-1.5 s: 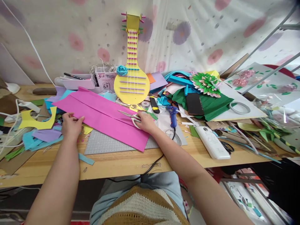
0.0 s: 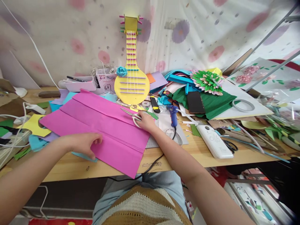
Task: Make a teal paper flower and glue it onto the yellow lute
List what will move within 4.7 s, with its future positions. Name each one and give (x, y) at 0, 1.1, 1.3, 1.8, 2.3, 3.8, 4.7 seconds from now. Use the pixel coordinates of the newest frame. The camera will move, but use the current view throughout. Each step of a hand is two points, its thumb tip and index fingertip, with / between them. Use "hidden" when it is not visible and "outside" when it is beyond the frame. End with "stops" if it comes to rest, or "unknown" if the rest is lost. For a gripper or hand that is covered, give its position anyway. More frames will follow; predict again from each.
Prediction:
white-handled scissors: (134, 117) (146, 114) (144, 115) (145, 111) (140, 107) (137, 108) (158, 123)
left hand: (93, 153)/(99, 145) (110, 121)/(115, 109) (109, 117)/(117, 111) (114, 117)/(121, 109) (123, 119)/(128, 110) (111, 105)/(107, 99) (135, 120)/(134, 114)
right hand: (135, 119)/(137, 117) (148, 118)/(151, 119) (145, 118)/(149, 118) (145, 114)/(150, 114) (141, 111)/(145, 107) (138, 111)/(142, 109) (159, 130)/(162, 131)

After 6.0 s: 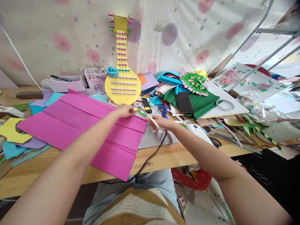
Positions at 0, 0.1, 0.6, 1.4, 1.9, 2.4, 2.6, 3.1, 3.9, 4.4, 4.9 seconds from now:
magenta crepe paper sheet: (89, 129) (89, 127) (87, 124) stops
white-handled scissors: (149, 117) (150, 116) (156, 121) (150, 125) (150, 125) (150, 124) (150, 124) (150, 124) (150, 125) (146, 123) (147, 123)
left hand: (132, 114)/(132, 114) (131, 111)/(131, 111) (125, 107)/(128, 106) (126, 104)/(128, 104) (125, 104)/(128, 104) stops
right hand: (144, 119)/(151, 123) (146, 119)/(152, 122) (155, 127)/(159, 129) (149, 128)/(155, 133) (151, 132)/(153, 132) (155, 132)/(153, 132) (152, 130)/(153, 132) (150, 129)/(154, 131) (152, 132)/(157, 131) (150, 131)/(151, 131) (151, 130)/(152, 130)

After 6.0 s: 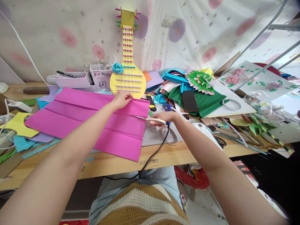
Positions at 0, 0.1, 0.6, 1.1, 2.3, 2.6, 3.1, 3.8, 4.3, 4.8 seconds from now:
white-handled scissors: (148, 119) (148, 119) (148, 120) (148, 120) (141, 118) (141, 118) (143, 122) (138, 117) (135, 116) (132, 116)
right hand: (148, 125)/(153, 125) (148, 125)/(153, 125) (148, 127)/(154, 125) (148, 126)/(154, 126) (141, 124)/(148, 122) (140, 124)/(149, 124) (142, 130)/(151, 130) (136, 123)/(145, 126) (133, 121)/(141, 125) (130, 119)/(138, 125)

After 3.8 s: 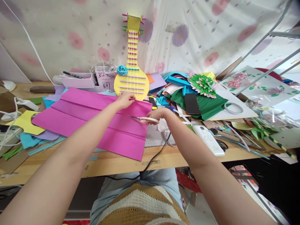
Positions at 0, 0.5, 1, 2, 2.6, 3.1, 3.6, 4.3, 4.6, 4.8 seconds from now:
white-handled scissors: (142, 118) (139, 117) (136, 116) (136, 117) (135, 116) (135, 114) (132, 113) stops
left hand: (133, 100)/(135, 101) (134, 100)/(136, 101) (134, 100)/(137, 101) (134, 101)/(136, 101) (123, 100)/(124, 100) (120, 102)/(120, 102) (121, 98)/(122, 98) stops
right hand: (139, 124)/(148, 127) (137, 121)/(144, 126) (134, 120)/(141, 126) (135, 122)/(145, 124) (133, 121)/(143, 124) (133, 118)/(143, 122) (131, 117)/(140, 120) (130, 116)/(139, 118) (131, 119)/(138, 120) (131, 119)/(137, 121)

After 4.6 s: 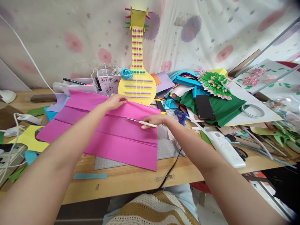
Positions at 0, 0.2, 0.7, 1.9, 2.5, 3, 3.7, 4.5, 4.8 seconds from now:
magenta crepe paper sheet: (104, 128) (104, 127) (103, 127) (104, 127) (104, 127) (104, 129) (104, 130) (116, 139) (117, 141)
white-handled scissors: (140, 122) (140, 122) (134, 120) (129, 119) (129, 119) (135, 122) (143, 125) (140, 127) (140, 127)
left hand: (126, 102)/(127, 101) (126, 102)/(127, 101) (126, 102)/(127, 101) (126, 101)/(128, 101) (126, 101)/(128, 101) (125, 102)/(126, 101) (122, 116)/(123, 111) (133, 147)/(130, 133) (118, 130)/(118, 122)
right hand: (141, 130)/(146, 128) (140, 129)/(145, 129) (132, 126)/(141, 128) (127, 126)/(138, 126) (127, 125)/(138, 126) unknown

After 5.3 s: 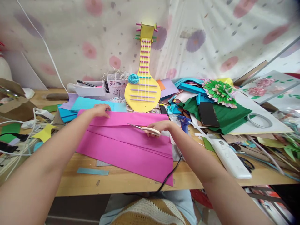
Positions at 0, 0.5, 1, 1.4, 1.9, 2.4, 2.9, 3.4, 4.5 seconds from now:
magenta crepe paper sheet: (120, 141) (118, 135) (119, 137) (119, 136) (117, 133) (116, 133) (118, 128) stops
white-handled scissors: (142, 128) (141, 128) (142, 126) (139, 125) (142, 124) (142, 126) (148, 105) (141, 126) (138, 125)
left hand: (109, 116)/(110, 112) (111, 105)/(112, 104) (103, 109)/(103, 106) (102, 117)/(105, 118) (103, 100)/(105, 101) (112, 95)/(114, 95) (112, 108)/(110, 100) (117, 133)/(115, 124) (117, 136)/(114, 126)
right hand: (147, 138)/(148, 137) (144, 136)/(147, 136) (145, 135)/(148, 134) (143, 135)/(145, 133) (145, 132)/(148, 131) (146, 132)/(151, 132) (143, 112)/(152, 113) (143, 134)/(147, 133) (140, 130)/(144, 132)

